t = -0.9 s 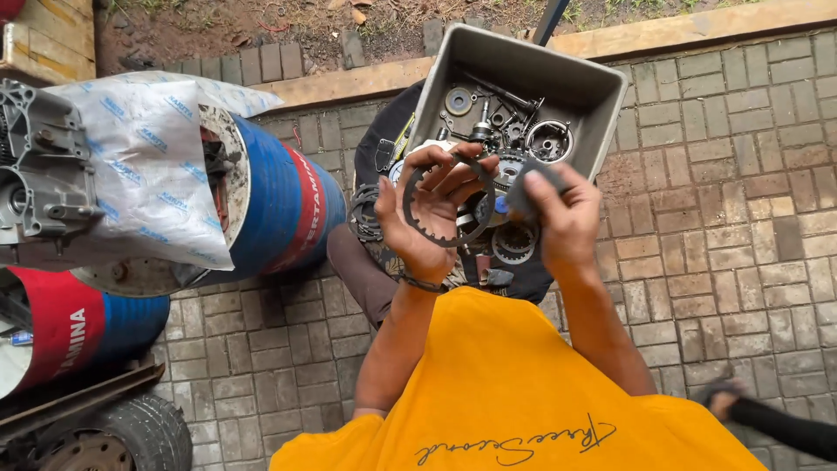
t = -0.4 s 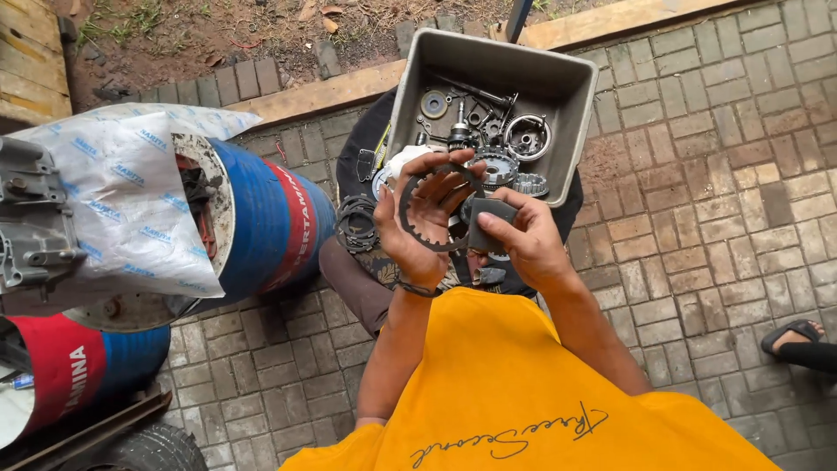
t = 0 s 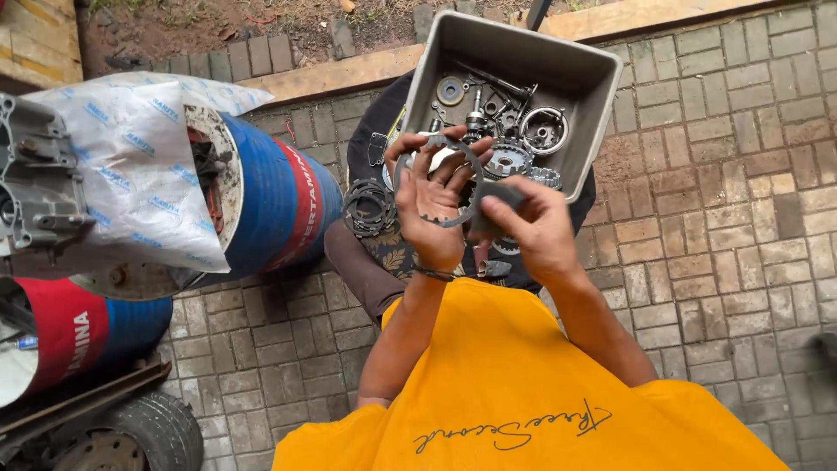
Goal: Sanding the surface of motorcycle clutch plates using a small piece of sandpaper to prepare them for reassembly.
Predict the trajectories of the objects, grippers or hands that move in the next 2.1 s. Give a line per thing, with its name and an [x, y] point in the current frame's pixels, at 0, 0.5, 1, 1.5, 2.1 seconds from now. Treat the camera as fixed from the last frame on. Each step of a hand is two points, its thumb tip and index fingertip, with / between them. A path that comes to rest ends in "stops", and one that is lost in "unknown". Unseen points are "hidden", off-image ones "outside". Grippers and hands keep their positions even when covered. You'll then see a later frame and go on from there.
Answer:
toothed metal clutch plate: [438, 183] [449, 194] [459, 208] [458, 213] [459, 217]
left hand: [403, 173]/[417, 141] [396, 176]/[427, 145] [398, 186]/[445, 151] [401, 190]/[451, 159] [393, 201]/[449, 162]
right hand: [488, 203]/[485, 197] [503, 229]/[481, 223] [503, 256]/[484, 248] [489, 268]/[478, 269] [513, 241]/[493, 239]

